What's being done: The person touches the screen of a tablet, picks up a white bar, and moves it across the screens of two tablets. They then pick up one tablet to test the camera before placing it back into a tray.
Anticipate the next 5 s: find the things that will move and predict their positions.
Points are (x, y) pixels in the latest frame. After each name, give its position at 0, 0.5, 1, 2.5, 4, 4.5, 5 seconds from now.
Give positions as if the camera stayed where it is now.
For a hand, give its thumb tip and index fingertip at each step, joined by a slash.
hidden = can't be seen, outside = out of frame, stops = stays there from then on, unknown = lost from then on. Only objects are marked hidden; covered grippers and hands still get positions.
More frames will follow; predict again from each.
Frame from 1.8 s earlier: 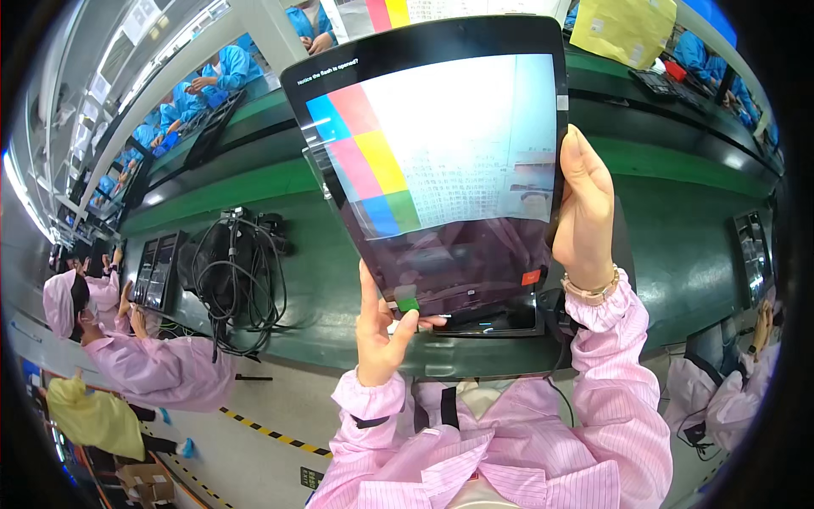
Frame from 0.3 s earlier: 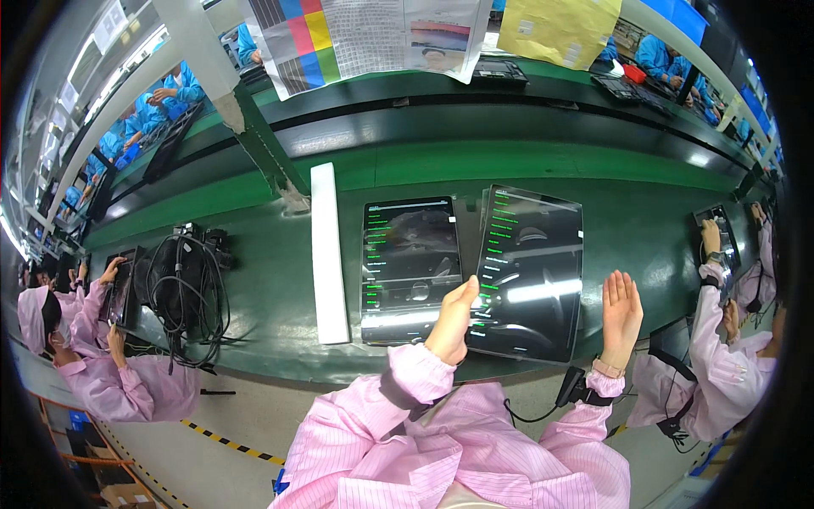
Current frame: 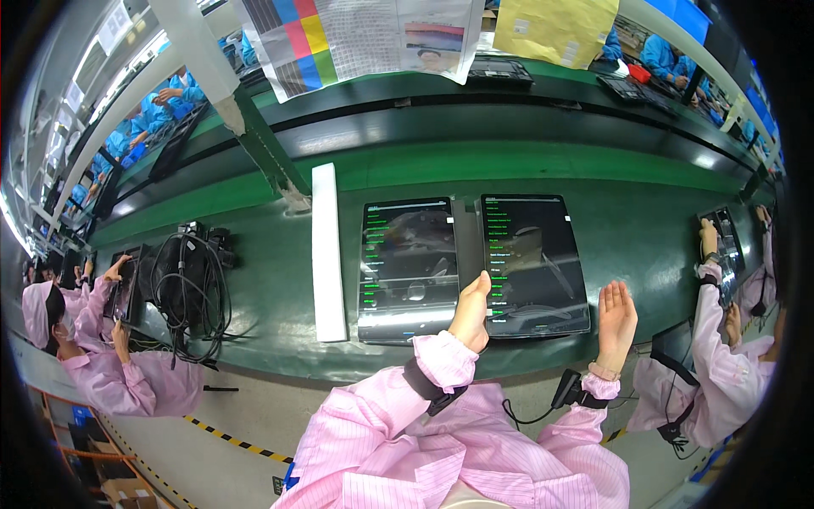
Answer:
white foam bar: (327, 253) (327, 253) (325, 250) (421, 246) (429, 249) stops
left hand: (484, 272)/(504, 275) (467, 282)/(465, 253) (333, 300)/(327, 276) (363, 292)/(393, 260) (359, 277)/(369, 245) unknown
right hand: (628, 293)/(621, 282) (564, 313)/(548, 330) (473, 337)/(452, 343) (472, 214)/(470, 212) (473, 217)/(472, 224) unknown

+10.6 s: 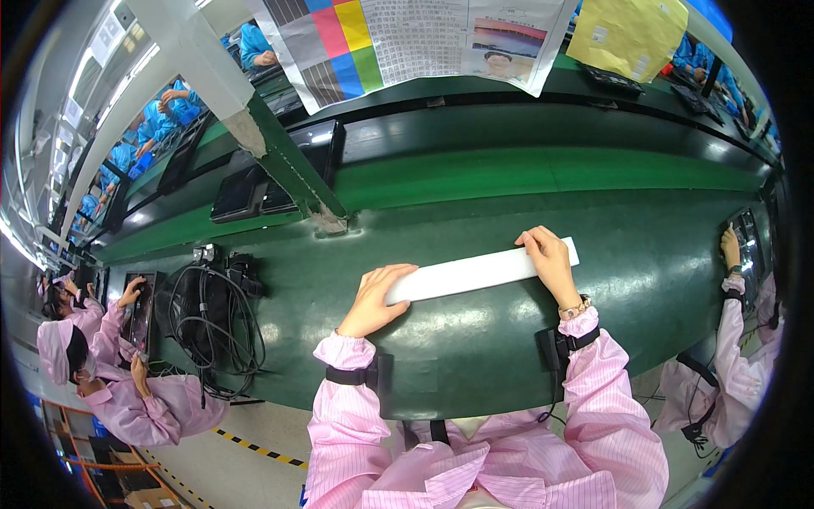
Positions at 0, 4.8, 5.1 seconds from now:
white foam bar: hidden (480, 266) (407, 251)

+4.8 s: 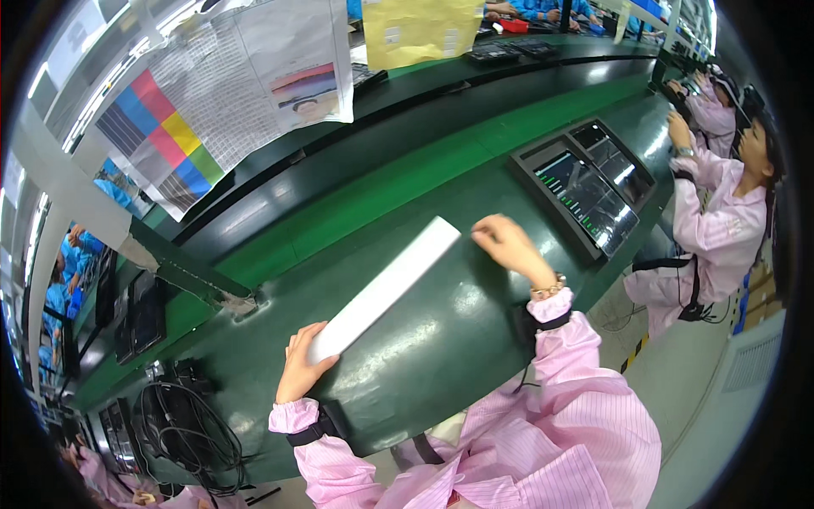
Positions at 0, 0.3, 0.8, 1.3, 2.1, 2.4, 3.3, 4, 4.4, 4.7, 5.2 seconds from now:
white foam bar: (384, 289) (316, 303) (309, 334) (309, 334) (318, 337) (321, 340) (425, 302) (424, 284) (429, 276) (453, 254) (454, 252)
black foam tray: (593, 182) (595, 185) (594, 182) (545, 210) (419, 280) stops
black tablet: (585, 200) (587, 201) (586, 198) (527, 229) (362, 329) stops
black tablet: (616, 160) (619, 165) (619, 165) (589, 199) (472, 242) stops
left hand: (336, 362)/(326, 327) (325, 364)/(306, 337) (332, 389)/(303, 364) (332, 388)/(299, 361) (350, 388)/(315, 366) (352, 390)/(321, 378) (444, 343)/(430, 314) (365, 369)/(323, 352) (328, 343)/(298, 323) (327, 310)/(312, 288) (327, 340)/(302, 324)
right hand: (477, 240)/(478, 235) (557, 244)/(568, 224) (561, 220)/(566, 209) (475, 247)/(480, 239) (393, 302)/(369, 290) (441, 306)/(431, 265) (473, 356)/(450, 323) (480, 338)/(452, 317) (487, 326)/(459, 305) (509, 307)/(484, 283) (514, 319)/(482, 285)

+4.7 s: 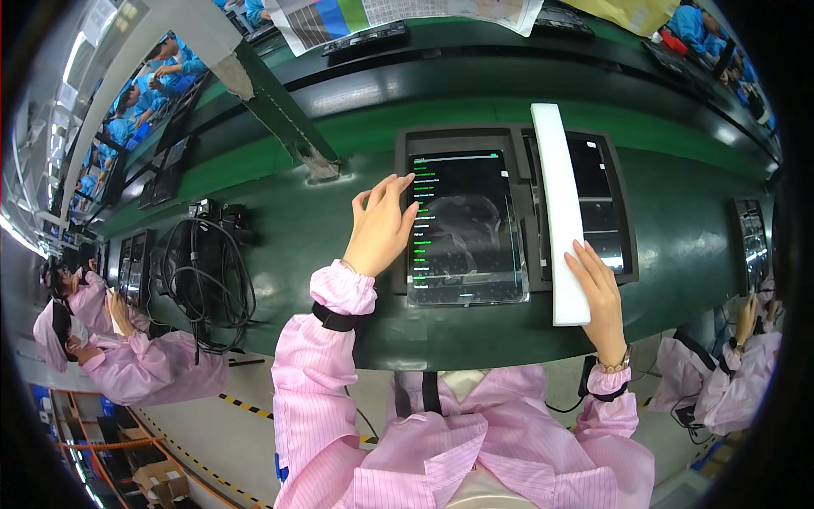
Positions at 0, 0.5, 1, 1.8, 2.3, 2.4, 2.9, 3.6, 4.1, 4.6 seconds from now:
white foam bar: (562, 211) (560, 211) (563, 210) (579, 229) (576, 279) stops
black tablet: (463, 229) (463, 229) (463, 229) (479, 250) (449, 285) (443, 285) (385, 260) (361, 56) (361, 59) (368, 136)
left hand: (412, 207)/(406, 179) (398, 237)/(380, 210) (384, 283)/(385, 270) (414, 250)/(421, 268) (386, 315)/(404, 313) (383, 316)/(402, 315) (353, 297)/(373, 290) (326, 163)/(345, 151) (334, 163)/(344, 154) (280, 151)/(320, 170)
right hand: (580, 292)/(573, 255) (576, 306)/(568, 256) (583, 296)/(571, 253) (588, 245)/(585, 226) (567, 125)/(554, 99) (568, 122)/(553, 94) (531, 135)/(484, 143) outside outside (533, 50)/(492, 49)

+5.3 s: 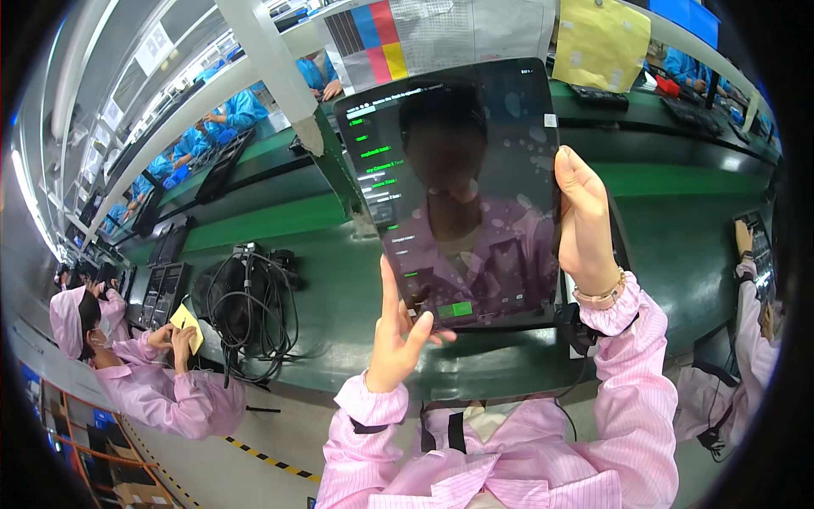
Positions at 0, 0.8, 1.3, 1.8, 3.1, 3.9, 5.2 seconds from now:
white foam bar: (578, 288) (578, 288) (578, 288) (578, 288) (578, 288) (578, 288) (499, 177)
black foam tray: (560, 305) (560, 305) (560, 305) (560, 305) (560, 305) (542, 252) (478, 175)
black tablet: (458, 197) (432, 201) (427, 197) (426, 196) (480, 284) (486, 255) (440, 180)
black tablet: (599, 222) (599, 222) (599, 222) (599, 222) (599, 222) (601, 243) (529, 169)
left hand: (424, 314)/(374, 255) (413, 335)/(357, 272) (412, 332)/(351, 269) (411, 331)/(348, 268) (416, 283)/(440, 280) (436, 232)/(445, 230) outside
right hand: (561, 155)/(535, 157) (553, 150)/(525, 162) (548, 147)/(524, 163) (547, 146)/(523, 164) (625, 215)/(609, 205) (599, 326)/(610, 282) (535, 211)/(544, 203)

